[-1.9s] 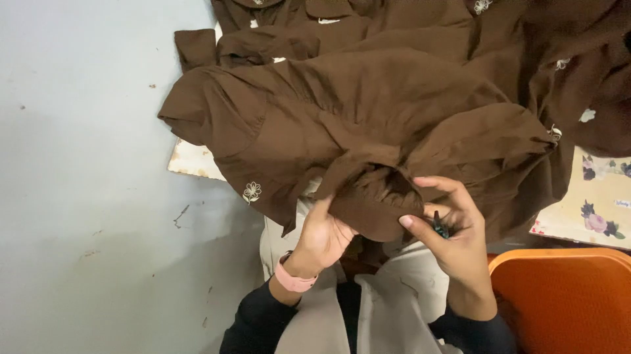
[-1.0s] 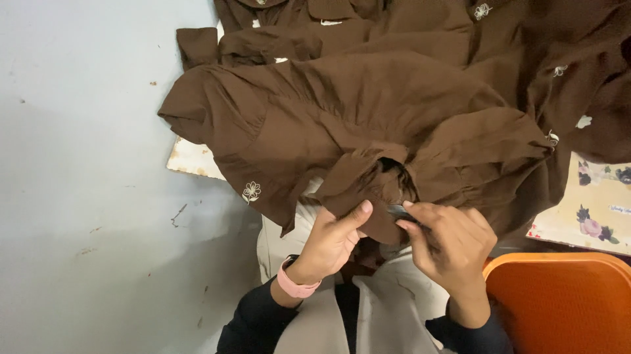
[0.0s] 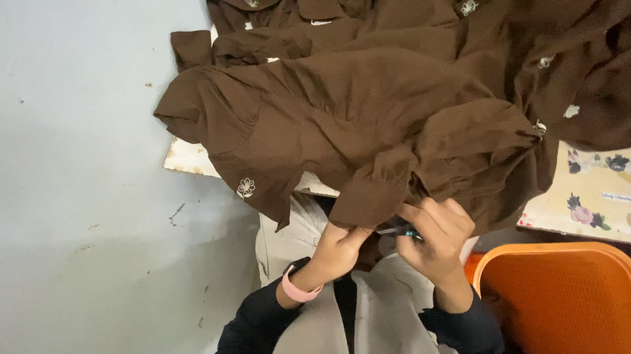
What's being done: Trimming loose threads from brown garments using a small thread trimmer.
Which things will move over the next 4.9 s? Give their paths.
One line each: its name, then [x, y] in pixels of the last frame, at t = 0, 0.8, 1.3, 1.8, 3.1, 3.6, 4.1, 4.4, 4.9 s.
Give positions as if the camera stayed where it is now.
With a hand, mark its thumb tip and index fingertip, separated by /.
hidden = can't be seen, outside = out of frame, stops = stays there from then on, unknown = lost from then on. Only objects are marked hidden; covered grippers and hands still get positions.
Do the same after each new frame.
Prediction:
brown blouse with embroidered flowers: [363, 118] [364, 121] [362, 132] [385, 140] [358, 121] [358, 122] [360, 123] stops
black and teal thread trimmer: [404, 231] [438, 214] [461, 252] [460, 298] [419, 237] [433, 276] [427, 236] [428, 236] [418, 234]
left hand: [367, 213]/[381, 193] [351, 221]/[333, 214] [388, 238]/[381, 211] [416, 265]/[414, 240] [377, 223]/[373, 199] [366, 220]/[369, 202] [374, 230]/[377, 210] stops
right hand: [397, 216]/[395, 212] [407, 208]/[419, 207] [439, 231]/[437, 234] [450, 257]/[448, 259] [384, 217]/[389, 212] [399, 290]/[404, 273] [407, 230]/[414, 220] [409, 230]/[415, 222] [396, 231]/[402, 222]

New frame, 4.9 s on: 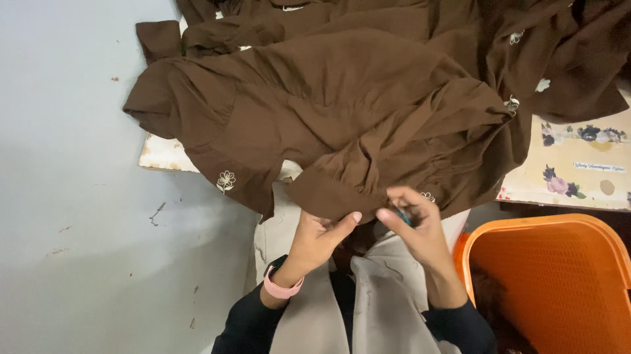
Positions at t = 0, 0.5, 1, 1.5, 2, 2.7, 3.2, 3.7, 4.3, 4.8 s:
black and teal thread trimmer: [401, 213] [380, 216] [391, 216] [386, 224] [406, 217] [400, 240] [390, 262] [380, 229] [405, 203] [389, 247]
left hand: [356, 214]/[356, 191] [339, 212]/[343, 198] [341, 213]/[349, 218] [352, 225]/[362, 212] [338, 208]/[347, 200] [316, 190]/[327, 184] [335, 204]/[321, 179] [341, 214]/[329, 183] [346, 221]/[338, 194] [339, 229]/[333, 242]
right hand: [379, 212]/[385, 202] [360, 208]/[359, 215] [378, 219]/[392, 202] [372, 224]/[381, 212] [391, 212]/[408, 197] [367, 221]/[373, 209] [364, 250]/[365, 243] [372, 222]/[379, 221] [379, 197]/[383, 192] [361, 233]/[363, 230]

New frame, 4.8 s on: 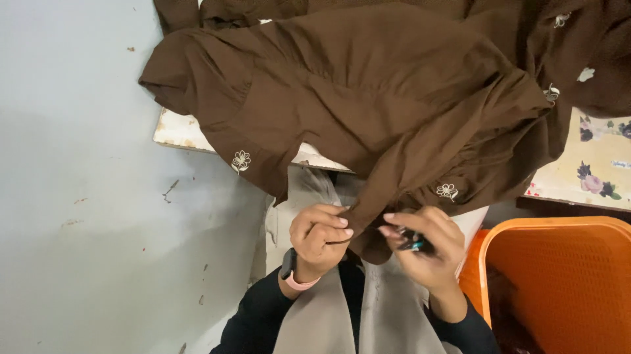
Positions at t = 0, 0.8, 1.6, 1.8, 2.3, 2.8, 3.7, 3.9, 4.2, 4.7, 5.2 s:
black and teal thread trimmer: [411, 241] [421, 255] [407, 238] [397, 237] [427, 221] [389, 202] [456, 239] [452, 262] [451, 254] [482, 234] [447, 244]
left hand: [357, 219]/[349, 231] [355, 219]/[351, 240] [357, 211]/[354, 236] [361, 214]/[358, 236] [349, 201]/[347, 212] [327, 188]/[334, 189] [388, 205]/[392, 196] [389, 211]/[396, 197] [391, 219]/[391, 197] [389, 218]/[388, 200] [384, 213]/[380, 197]
right hand: [381, 225]/[384, 221] [391, 235]/[397, 230] [388, 235]/[397, 228] [381, 233]/[389, 227] [387, 213]/[422, 195] [379, 194]/[381, 181] [428, 227]/[429, 226] [422, 255]/[419, 258] [416, 243]/[424, 242] [460, 235]/[459, 243] [416, 240]/[425, 227]

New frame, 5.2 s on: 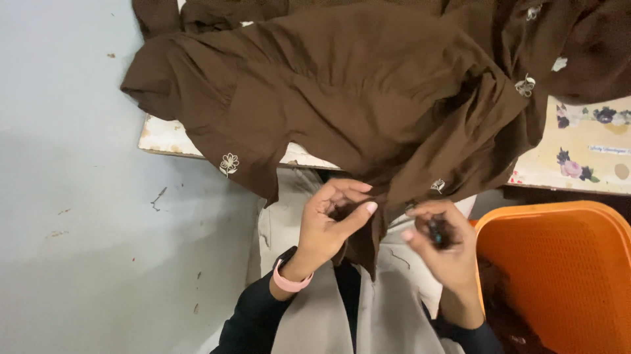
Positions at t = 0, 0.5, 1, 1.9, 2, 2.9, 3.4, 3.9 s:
black and teal thread trimmer: [435, 232] [453, 225] [475, 217] [439, 217] stops
left hand: [372, 206]/[367, 190] [376, 213]/[382, 184] [401, 249]/[412, 240] [403, 235]/[418, 208] [400, 232]/[416, 209] [390, 209]/[410, 207] [388, 209]/[410, 203] [392, 208]/[407, 202]
right hand: [405, 231]/[413, 217] [427, 217]/[436, 206] [449, 219]/[457, 203] [439, 216]/[439, 206] [448, 215]/[442, 210] [427, 209]/[443, 207] stops

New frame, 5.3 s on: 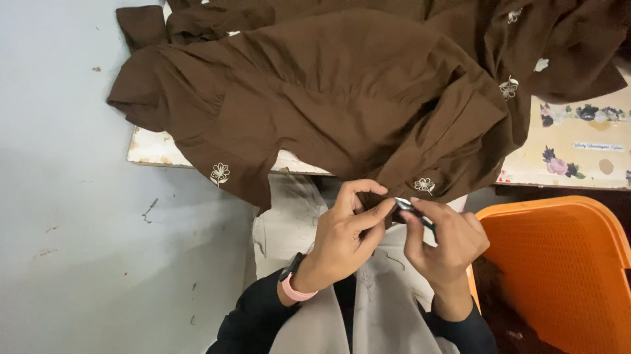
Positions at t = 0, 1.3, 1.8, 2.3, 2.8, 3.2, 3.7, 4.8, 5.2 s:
brown blouse with embroidered flowers: [333, 93] [333, 93] [335, 93] [334, 93] [336, 94] [341, 95] [342, 99] [346, 105] [351, 107]
black and teal thread trimmer: [417, 213] [429, 208] [429, 204] [539, 216] [583, 209] [428, 216] [378, 247] [453, 234] [438, 228]
left hand: [379, 215]/[394, 204] [353, 203]/[354, 162] [391, 235]/[371, 199] [330, 220]/[342, 222] [336, 212]/[341, 193] [377, 203]/[369, 202] [369, 222]/[368, 196] [401, 212]/[359, 224] [414, 226]/[373, 238]
right hand: [410, 206]/[419, 204] [403, 197]/[413, 201] [399, 192]/[406, 198] [503, 196]/[521, 201] [498, 180]/[522, 175] [398, 203]/[401, 196] [368, 239]/[368, 236] [437, 230]/[456, 223] [435, 225]/[442, 220]

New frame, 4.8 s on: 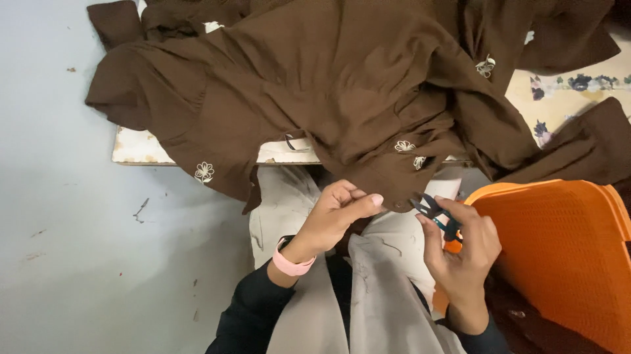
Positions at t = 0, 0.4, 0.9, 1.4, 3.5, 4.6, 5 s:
brown blouse with embroidered flowers: [320, 90] [325, 92] [326, 91] [325, 91] [388, 13] [352, 85] [339, 94]
black and teal thread trimmer: [438, 216] [421, 211] [447, 217] [427, 218] hidden hidden [385, 169]
left hand: [383, 197]/[342, 211] [396, 211]/[355, 225] [386, 201]/[361, 214] [385, 196]/[364, 206] outside [287, 154]/[284, 124] [302, 171]/[290, 143]
right hand: [422, 213]/[441, 206] [418, 208]/[424, 203] [440, 211]/[444, 212] [424, 217]/[430, 215] outside [538, 138]/[550, 129] [370, 177]/[386, 155]

